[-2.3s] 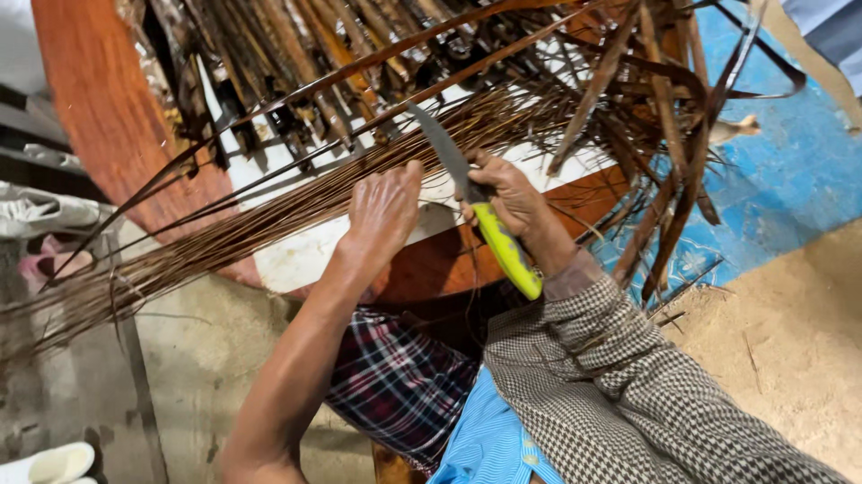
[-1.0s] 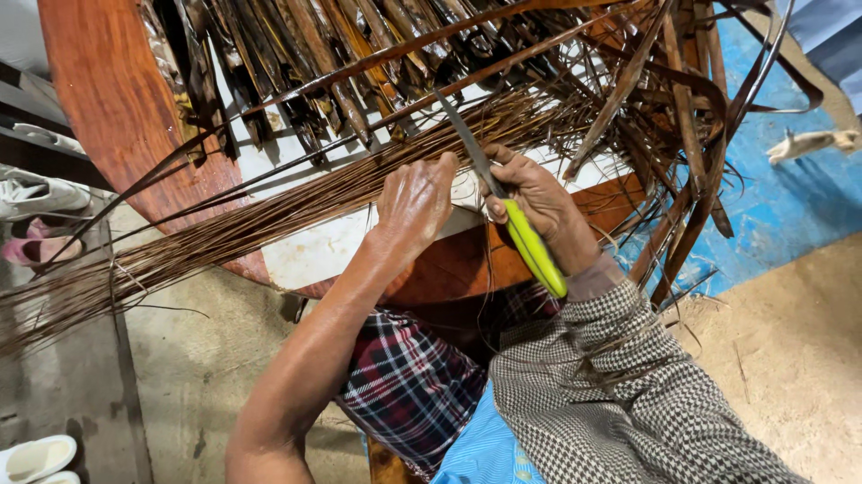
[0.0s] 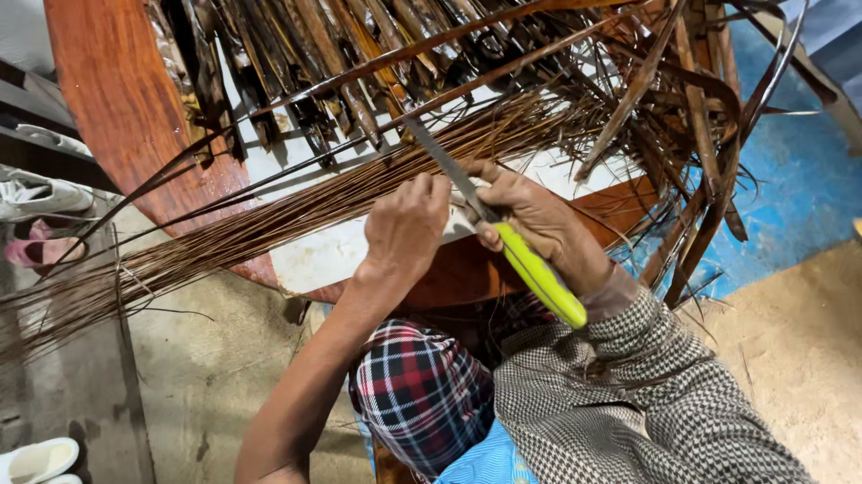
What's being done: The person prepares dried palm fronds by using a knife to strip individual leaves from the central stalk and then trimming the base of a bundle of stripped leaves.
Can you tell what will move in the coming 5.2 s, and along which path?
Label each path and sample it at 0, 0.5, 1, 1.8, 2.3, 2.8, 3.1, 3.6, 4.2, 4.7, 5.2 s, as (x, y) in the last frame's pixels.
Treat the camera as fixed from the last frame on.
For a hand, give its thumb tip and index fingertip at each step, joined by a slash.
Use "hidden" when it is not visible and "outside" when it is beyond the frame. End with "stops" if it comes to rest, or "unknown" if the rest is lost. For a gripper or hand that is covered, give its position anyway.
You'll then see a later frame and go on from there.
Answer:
knife with lime-green handle: (496, 223) (518, 212) (538, 185) (538, 202) (485, 240) (551, 191) (498, 239) (491, 256) (489, 251) (499, 238) (511, 223)
thin palm leaf midrib: (455, 199) (462, 206) (429, 208) (448, 197) (444, 211) (425, 207) (433, 208) (435, 216) (426, 214) stops
left hand: (434, 198)/(438, 199) (436, 205)/(439, 203) (399, 239)/(396, 231) (409, 218)/(412, 222) (427, 212)/(426, 208) (396, 241)/(394, 235) (415, 233)/(412, 229) (422, 230)/(417, 233) (410, 230)/(407, 231) (408, 245)/(406, 246) (403, 238)/(395, 238)
right hand: (479, 191)/(463, 165) (497, 183)/(480, 165) (519, 153)/(509, 136) (517, 169)/(501, 152) (464, 209)/(445, 180) (538, 162)/(526, 145) (478, 208)/(464, 193) (471, 225)/(454, 200) (467, 219)/(453, 195) (479, 209)/(461, 190) (499, 187)/(485, 171)

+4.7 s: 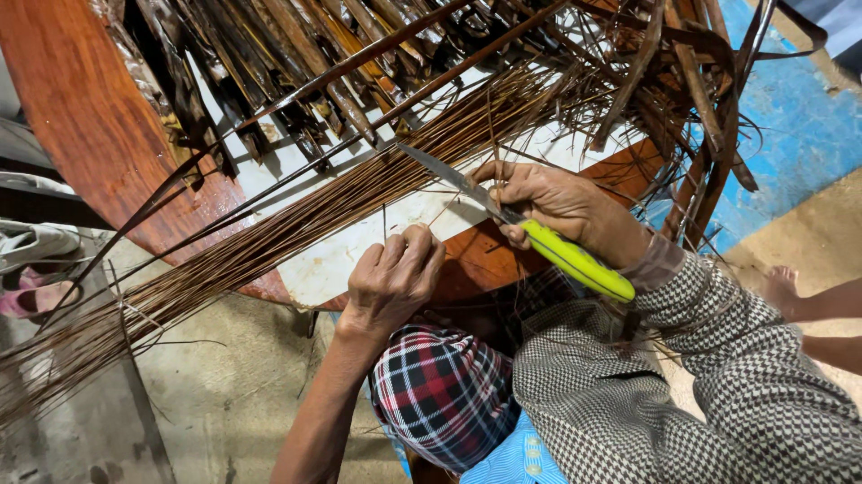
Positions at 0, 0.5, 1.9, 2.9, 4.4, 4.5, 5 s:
knife with lime-green handle: (519, 222) (527, 205) (514, 229) (501, 236) (538, 198) (544, 192) (505, 236)
thin palm leaf midrib: (442, 212) (438, 207) (447, 200) (451, 188) (421, 231) (416, 236) (422, 225)
left hand: (430, 241)/(426, 242) (424, 235)/(414, 236) (431, 203)/(431, 212) (431, 202)/(441, 209) (400, 261)/(391, 270) (382, 267)/(379, 282) (399, 246)/(401, 259)
right hand: (493, 194)/(472, 177) (511, 169)/(494, 154) (492, 198)/(474, 178) (482, 205)/(468, 181) (518, 166)/(505, 150) (525, 159)/(514, 142) (483, 203)/(461, 184)

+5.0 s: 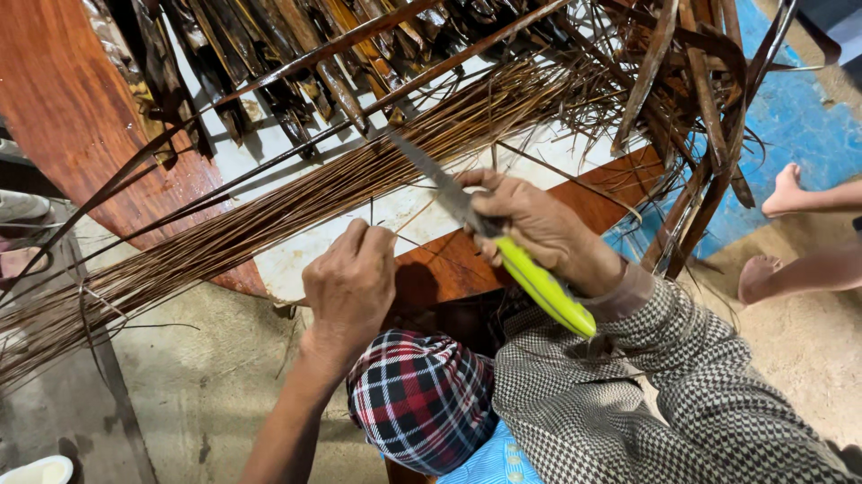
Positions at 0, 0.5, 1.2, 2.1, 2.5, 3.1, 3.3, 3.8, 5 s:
knife with lime-green handle: (496, 237) (531, 184) (496, 221) (503, 213) (547, 169) (506, 225) (487, 247) (525, 217) (562, 175)
thin palm leaf midrib: (411, 219) (385, 238) (355, 234) (343, 258) (396, 221) (329, 256) (333, 251) (331, 263) (387, 234)
left hand: (385, 240)/(386, 255) (331, 279)/(322, 303) (426, 196)/(434, 195) (420, 212)/(420, 223) (385, 233)/(383, 246) (402, 210)/(406, 221) (414, 202)/(417, 215) (423, 221)/(416, 222) (371, 253)/(373, 269)
right hand: (476, 200)/(454, 179) (510, 150)/(504, 135) (475, 187)/(461, 166) (478, 183)/(465, 157) (534, 136)/(526, 114) (482, 187)/(463, 164) (465, 217)/(444, 193) (506, 177)/(485, 157) (547, 141)/(537, 124)

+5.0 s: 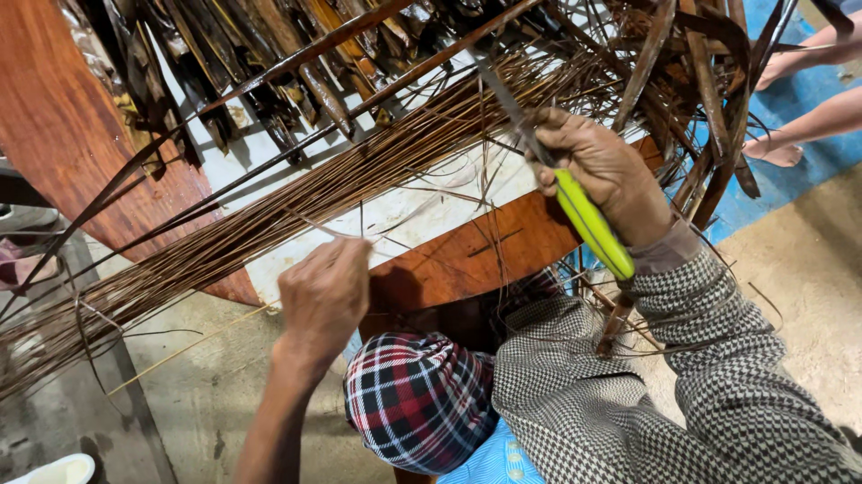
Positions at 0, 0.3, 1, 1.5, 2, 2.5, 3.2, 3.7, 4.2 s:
knife with lime-green handle: (555, 169) (531, 172) (504, 185) (555, 145) (513, 212) (517, 208) (514, 216) (553, 177) (528, 185)
thin palm leaf midrib: (377, 235) (385, 215) (446, 167) (393, 208) (347, 243) (351, 246) (350, 258) (401, 221) (434, 194)
left hand: (361, 255)/(363, 271) (374, 234)/(375, 233) (421, 180)/(433, 180) (369, 229)/(379, 237) (410, 198)/(421, 200) (426, 200)/(431, 206) (429, 205)/(432, 206) (383, 242)/(384, 245) (422, 218)/(421, 220)
right hand: (538, 134)/(527, 117) (518, 135)/(517, 118) (486, 153)/(479, 132) (546, 111)/(541, 96) (492, 174)/(469, 155) (497, 172)/(483, 153) (495, 173)/(473, 148) (539, 135)/(530, 113) (516, 144)/(510, 125)

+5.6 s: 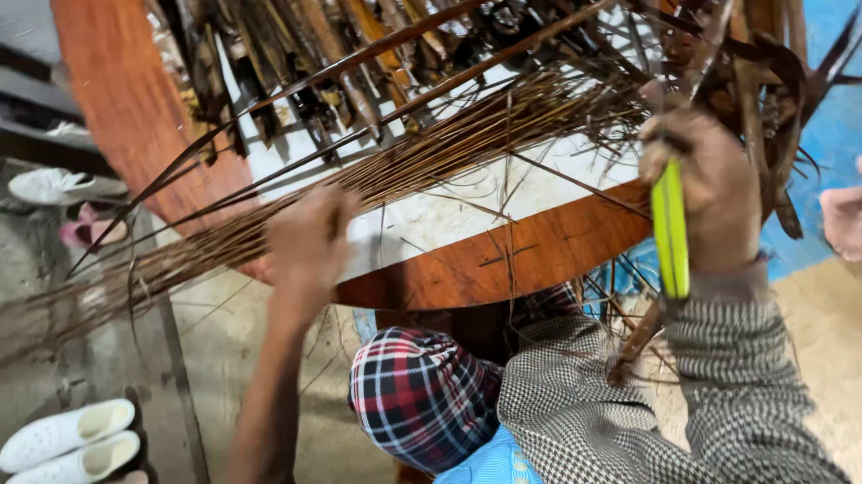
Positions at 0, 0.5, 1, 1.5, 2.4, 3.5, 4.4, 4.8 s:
knife with lime-green handle: (667, 161) (552, 247) (607, 231) (822, 165) (824, 178) (690, 229) (586, 221) (582, 223)
thin palm leaf midrib: (370, 202) (396, 237) (561, 167) (435, 157) (411, 200) (339, 204) hidden hidden
pair of long brown leaf strips: (353, 59) (353, 59) (353, 59) (353, 59) (353, 59) (353, 59) (353, 59) (457, 59)
left hand: (353, 197)/(343, 222) (475, 191)/(482, 190) (554, 188)/(554, 201) (472, 86)/(495, 99) (466, 157)/(466, 185) (328, 173)/(331, 179) (415, 70)/(428, 40) (445, 100)/(438, 53)
right hand: (666, 113)/(652, 108) (533, 209)/(510, 152) (592, 189)/(578, 164) (861, 117)/outside outside (696, 179)/(682, 165) (580, 185)/(580, 171) (574, 190)/(574, 177)

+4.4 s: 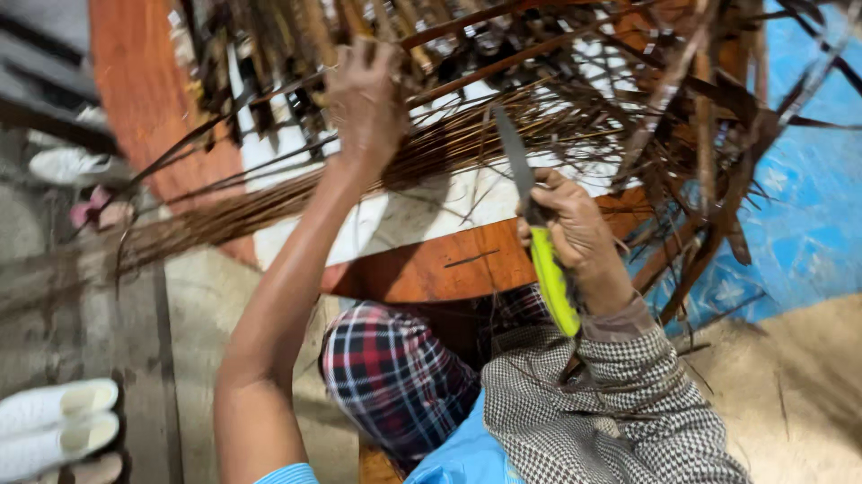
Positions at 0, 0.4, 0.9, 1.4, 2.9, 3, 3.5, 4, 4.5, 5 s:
pair of long brown leaf strips: (404, 44) (433, 70) (507, 18) (704, 147) (614, 171) (609, 172) (606, 178) (603, 187) (604, 183) (637, 184)
left hand: (385, 76)/(394, 50) (419, 107)/(413, 64) (505, 28)/(500, 19) (760, 232)/(768, 206) (388, 22)/(387, 17) (428, 41)/(429, 18) outside (323, 9)/outside outside (394, 86)/(391, 69)
right hand: (532, 190)/(532, 177) (525, 194)/(526, 182) (516, 203)/(510, 184) (503, 229)/(501, 217) (526, 208)/(522, 184) (524, 207)/(521, 184) (528, 207)/(522, 187) (540, 214)/(537, 195) (540, 211)/(531, 194) (530, 207)/(527, 181)

